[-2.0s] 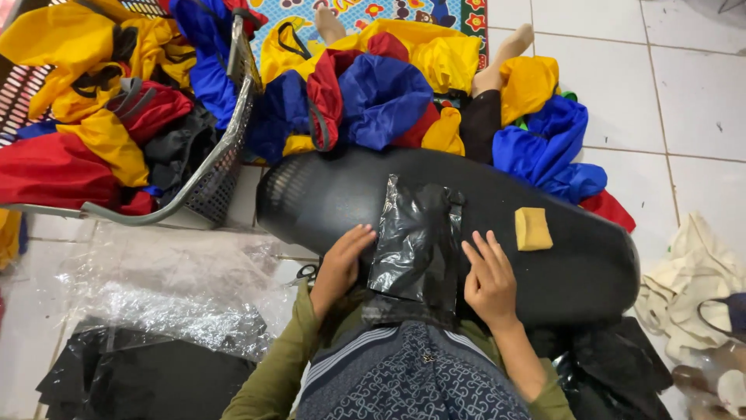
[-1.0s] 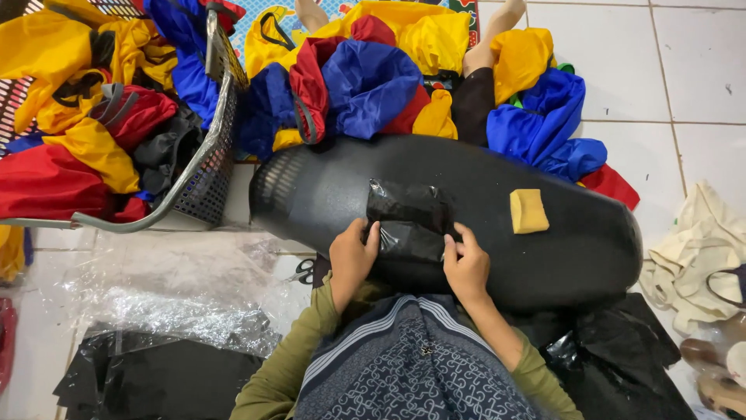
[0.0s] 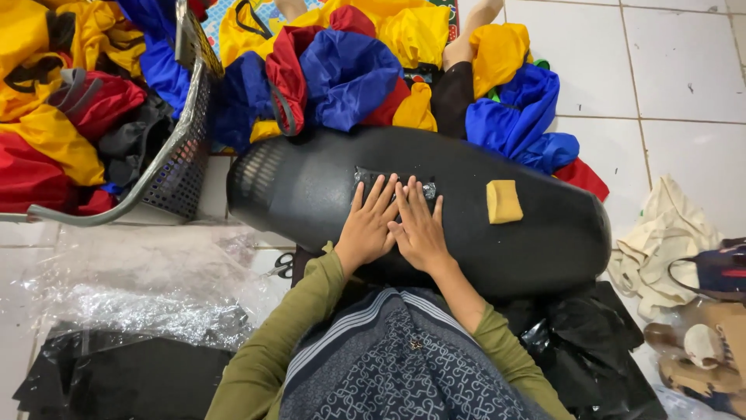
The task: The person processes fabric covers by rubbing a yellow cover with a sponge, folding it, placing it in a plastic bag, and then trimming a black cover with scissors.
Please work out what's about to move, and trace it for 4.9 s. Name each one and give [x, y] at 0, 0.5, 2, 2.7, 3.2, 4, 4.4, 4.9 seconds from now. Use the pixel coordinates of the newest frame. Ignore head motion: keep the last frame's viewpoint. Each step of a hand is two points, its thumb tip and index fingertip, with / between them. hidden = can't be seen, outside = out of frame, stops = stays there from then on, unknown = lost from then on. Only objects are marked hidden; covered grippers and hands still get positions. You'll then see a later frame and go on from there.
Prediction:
black plastic bag package: [396, 192] [392, 190] [443, 218] [448, 211] [451, 239] [612, 362] [622, 326] hidden
left hand: [404, 224]/[407, 188] [396, 209]/[404, 180] [405, 226]/[407, 191] [403, 220]/[411, 195] [414, 242]/[410, 199] [397, 217]/[399, 213] [386, 207]/[389, 208] [256, 135]/[243, 119]
right hand: [389, 222]/[397, 185] [391, 204]/[399, 171] [398, 219]/[411, 182] [401, 212]/[412, 184] [435, 233]/[482, 200] [652, 359]/[683, 354] [532, 200]/[550, 165] [398, 173]/[397, 149]

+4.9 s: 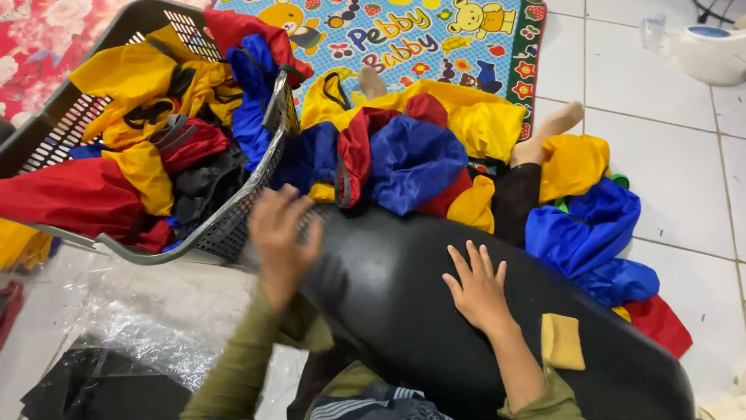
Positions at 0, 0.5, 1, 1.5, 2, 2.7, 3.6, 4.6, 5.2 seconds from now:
black fabric cover: [210, 187] [210, 187] [201, 149] [387, 130] [466, 82] [427, 156] [429, 130] [417, 247] [416, 336]
bunch of red, yellow and blue covers: [169, 128] [203, 110] [201, 109] [471, 124] [522, 156] [497, 148] [499, 163] stops
left hand: [316, 217]/[308, 202] [210, 179]/[187, 114] [166, 123]/[164, 97] [498, 239]/[534, 212] [491, 148]/[475, 100] [471, 189]/[474, 159] [468, 164]/[481, 131] [419, 331]/[410, 296] [369, 364]/[366, 354]
right hand: [446, 275]/[450, 249] [448, 263]/[455, 237] [447, 263]/[454, 237] [449, 267]/[459, 237] [450, 261]/[456, 234] [450, 264]/[455, 237] [450, 266]/[455, 236] [465, 333]/[458, 318] [484, 390]/[485, 384]

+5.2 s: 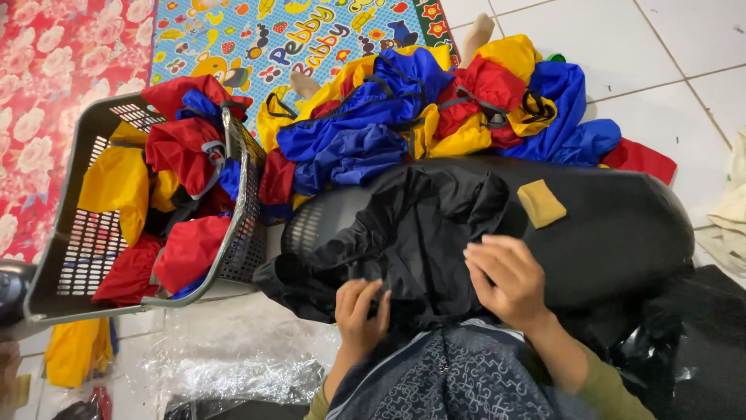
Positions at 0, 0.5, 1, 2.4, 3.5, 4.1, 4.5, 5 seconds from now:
yellow sponge: [541, 203] [541, 203] [532, 196] [529, 97] [602, 92] [574, 142] [591, 137] [536, 118]
black fabric cover: [402, 245] [403, 263] [425, 245] [433, 136] [463, 131] [457, 107] [463, 104] [445, 124]
left hand: [386, 291]/[379, 284] [380, 248]/[376, 239] [369, 237]/[363, 232] [433, 127]/[459, 93] [427, 112]/[422, 151] [393, 118]/[418, 119] [389, 133]/[418, 138] [399, 122]/[410, 94]
right hand: [468, 257]/[467, 253] [458, 238]/[457, 213] [528, 207]/[533, 182] [492, 101]/[508, 97] [571, 107]/[577, 93] [528, 120]/[540, 119] [551, 99]/[563, 111] [495, 109]/[506, 103]

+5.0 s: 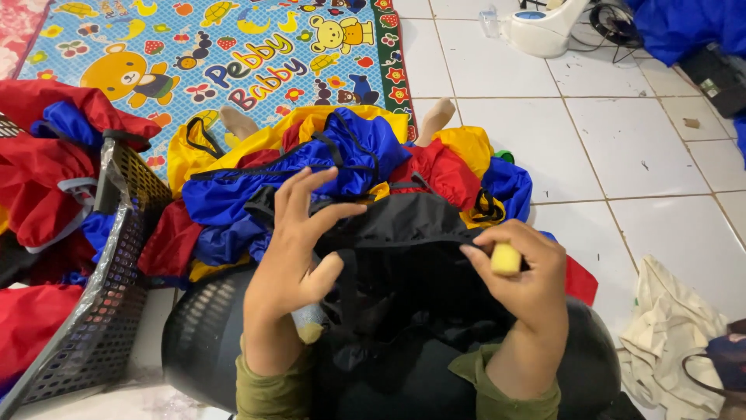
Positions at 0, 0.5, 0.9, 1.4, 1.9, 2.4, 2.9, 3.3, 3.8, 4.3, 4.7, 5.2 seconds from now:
yellow sponge: [505, 259] [478, 261] [522, 269] [526, 258] outside outside outside outside outside outside outside outside
black fabric cover: [402, 262] [397, 282] [406, 292] [379, 282] outside outside outside outside outside outside outside outside
left hand: [340, 253]/[362, 213] [372, 231]/[376, 228] [332, 226]/[334, 234] [267, 317]/[274, 322] outside outside outside outside outside outside outside outside
right hand: [464, 249]/[478, 247] [451, 259]/[449, 246] [477, 257]/[477, 254] [508, 247]/[508, 236] outside outside outside outside outside outside outside outside

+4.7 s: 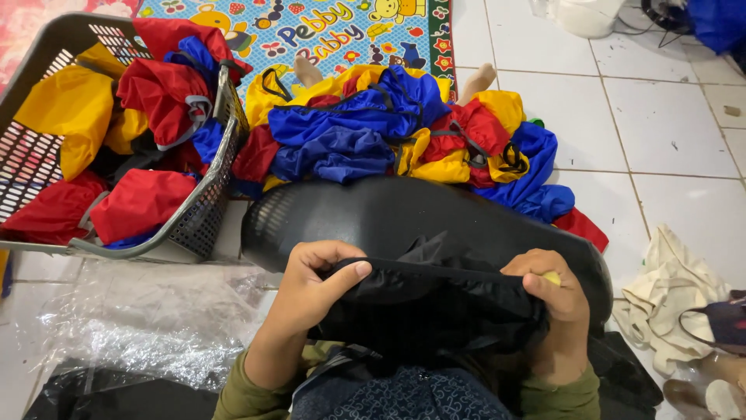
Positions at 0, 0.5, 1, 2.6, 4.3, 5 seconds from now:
yellow sponge: [550, 279] [565, 274] [530, 270] [586, 287] [701, 319] [472, 319]
black fabric cover: [431, 301] [431, 296] [430, 271] [413, 219] [420, 185] [424, 203]
left hand: [371, 264]/[375, 265] [352, 259]/[355, 258] [360, 250]/[362, 255] [209, 232]/[218, 198] [205, 213]/[200, 189] [284, 329]/[294, 307]
right hand: [522, 275]/[509, 300] [529, 261]/[515, 288] [512, 238]/[516, 238] [576, 267]/[573, 276] [684, 293]/[698, 295] [455, 322]/[453, 302]

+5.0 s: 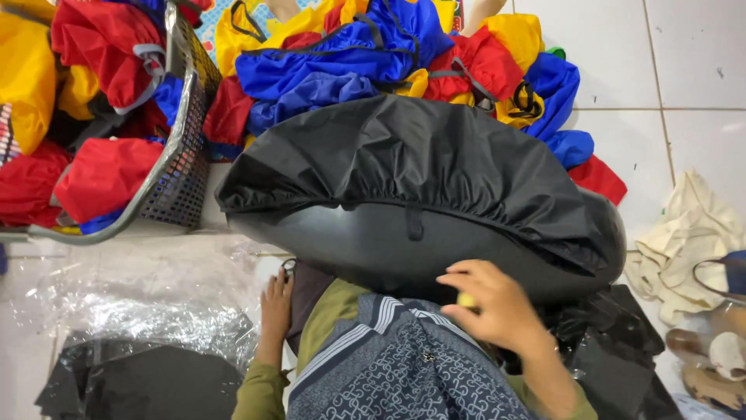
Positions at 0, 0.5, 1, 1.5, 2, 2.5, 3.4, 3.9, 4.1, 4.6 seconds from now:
yellow sponge: [467, 300] [469, 291] [387, 276] [391, 277] [391, 277] hidden hidden hidden hidden hidden
black fabric cover: [408, 169] [408, 169] [408, 169] [411, 166] [400, 145] [397, 101] [377, 100] stops
black-handled scissors: [287, 268] [278, 275] [286, 292] [488, 231] [479, 56] [526, 98] [486, 124] [479, 121] [479, 115] [469, 114]
left hand: [282, 296]/[290, 274] [289, 286]/[279, 274] [308, 289]/[280, 306] [402, 228]/[418, 216] [446, 94]/[451, 80] [419, 68]/[423, 60] [417, 72]/[420, 48] [431, 79]/[428, 71] [435, 80]/[426, 75] [435, 77]/[425, 77]
right hand: [449, 303]/[448, 281] [478, 304]/[460, 282] [391, 280]/[375, 273] [465, 239]/[462, 226] [474, 78]/[485, 17] [489, 104]/[519, 71] [478, 142]/[485, 108] [469, 134]/[478, 109] [470, 128]/[483, 105] [458, 126]/[472, 109]

